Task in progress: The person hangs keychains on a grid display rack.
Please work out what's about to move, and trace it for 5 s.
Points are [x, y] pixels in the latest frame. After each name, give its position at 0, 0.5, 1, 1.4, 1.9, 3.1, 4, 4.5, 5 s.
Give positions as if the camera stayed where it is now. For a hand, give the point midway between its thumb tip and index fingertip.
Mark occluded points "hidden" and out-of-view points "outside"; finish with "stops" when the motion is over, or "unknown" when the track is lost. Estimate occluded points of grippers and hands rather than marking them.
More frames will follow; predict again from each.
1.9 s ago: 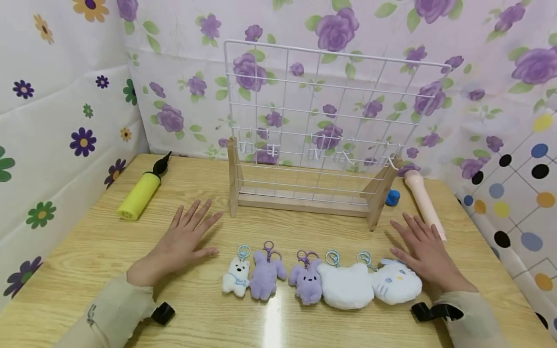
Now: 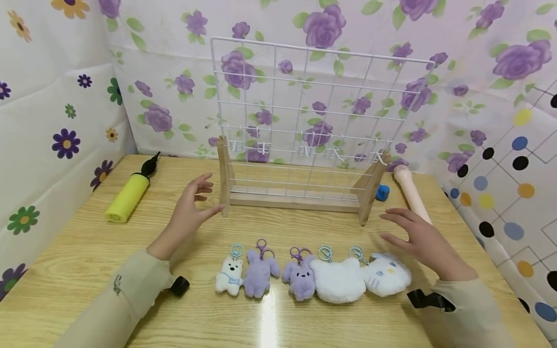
left hand: [216, 189] [221, 187] [223, 196] stops
right hand: [375, 225] [362, 231] [353, 246] [351, 250] [352, 251] [352, 255] [355, 256] [367, 248] [392, 243]

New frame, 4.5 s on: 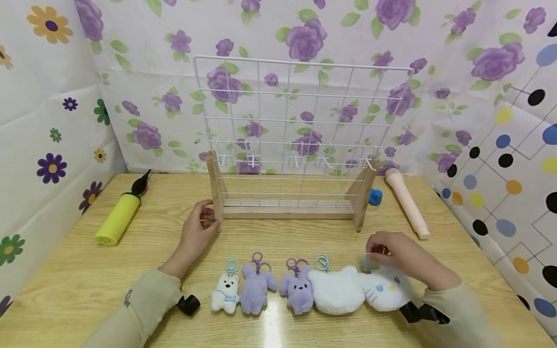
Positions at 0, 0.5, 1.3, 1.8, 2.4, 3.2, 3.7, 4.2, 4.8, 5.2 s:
white Hello Kitty plush keychain: [387, 289] [390, 288] [390, 237] [376, 215] [368, 206] [356, 199] stops
right hand: [362, 254] [386, 248] [395, 205] [386, 187] [377, 172] [369, 171] [373, 169] [378, 178] [359, 211] [342, 228]

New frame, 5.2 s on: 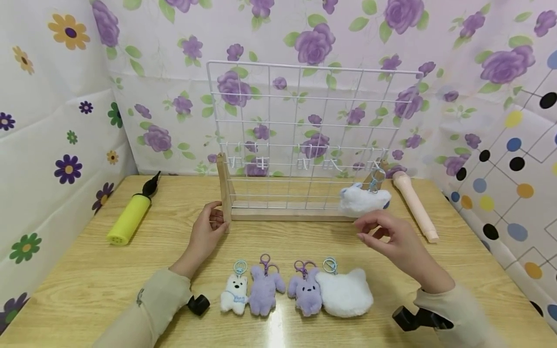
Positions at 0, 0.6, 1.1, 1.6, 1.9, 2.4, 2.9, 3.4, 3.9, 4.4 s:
right hand: [351, 230] [333, 248] [326, 258] [323, 263] [323, 263] [325, 265] [329, 265] [333, 261] [338, 258] [345, 252]

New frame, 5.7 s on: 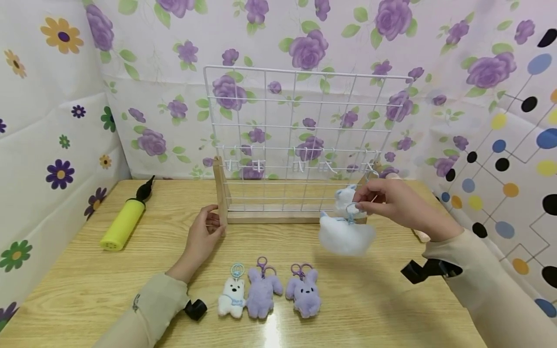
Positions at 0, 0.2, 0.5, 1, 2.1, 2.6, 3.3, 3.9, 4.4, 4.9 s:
white cat-head plush keychain: [346, 235] [343, 230] [337, 212] [338, 203] [332, 205] stops
right hand: [350, 205] [347, 196] [343, 182] [339, 171] [334, 174] [341, 175] [335, 204] [316, 237] [308, 250] [306, 261]

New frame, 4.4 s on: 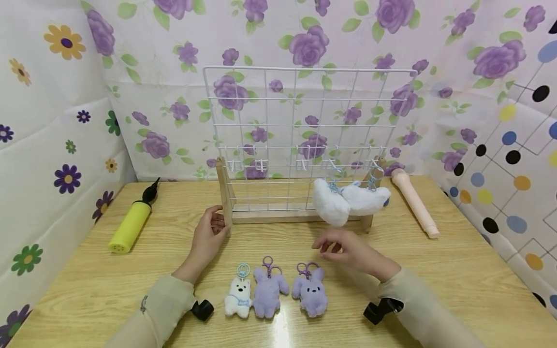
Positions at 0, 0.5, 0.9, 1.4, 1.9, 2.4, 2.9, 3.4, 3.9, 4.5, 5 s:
purple bunny plush keychain: [312, 295] [312, 295] [309, 297] [308, 298] [308, 298] [309, 299] [311, 300] [313, 294] [315, 264] [309, 230] [304, 206]
right hand: [313, 249] [310, 260] [308, 265] [307, 268] [308, 268] [309, 265] [313, 264] [315, 259] [314, 237] [310, 199] [305, 175]

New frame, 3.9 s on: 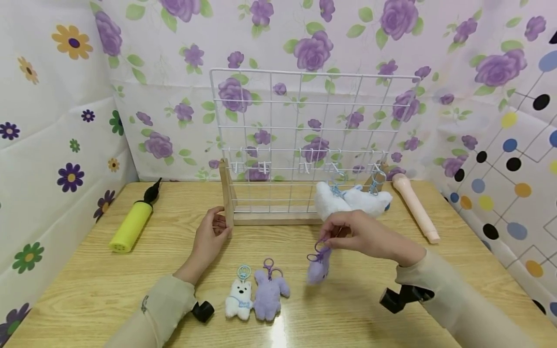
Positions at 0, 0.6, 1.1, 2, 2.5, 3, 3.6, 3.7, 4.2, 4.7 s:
purple bunny plush keychain: [319, 267] [313, 233] [309, 208] [306, 202] [303, 198] stops
right hand: [317, 240] [314, 202] [309, 178] [304, 174] [304, 174] [307, 167] [303, 174] [303, 178] [302, 200] [299, 222]

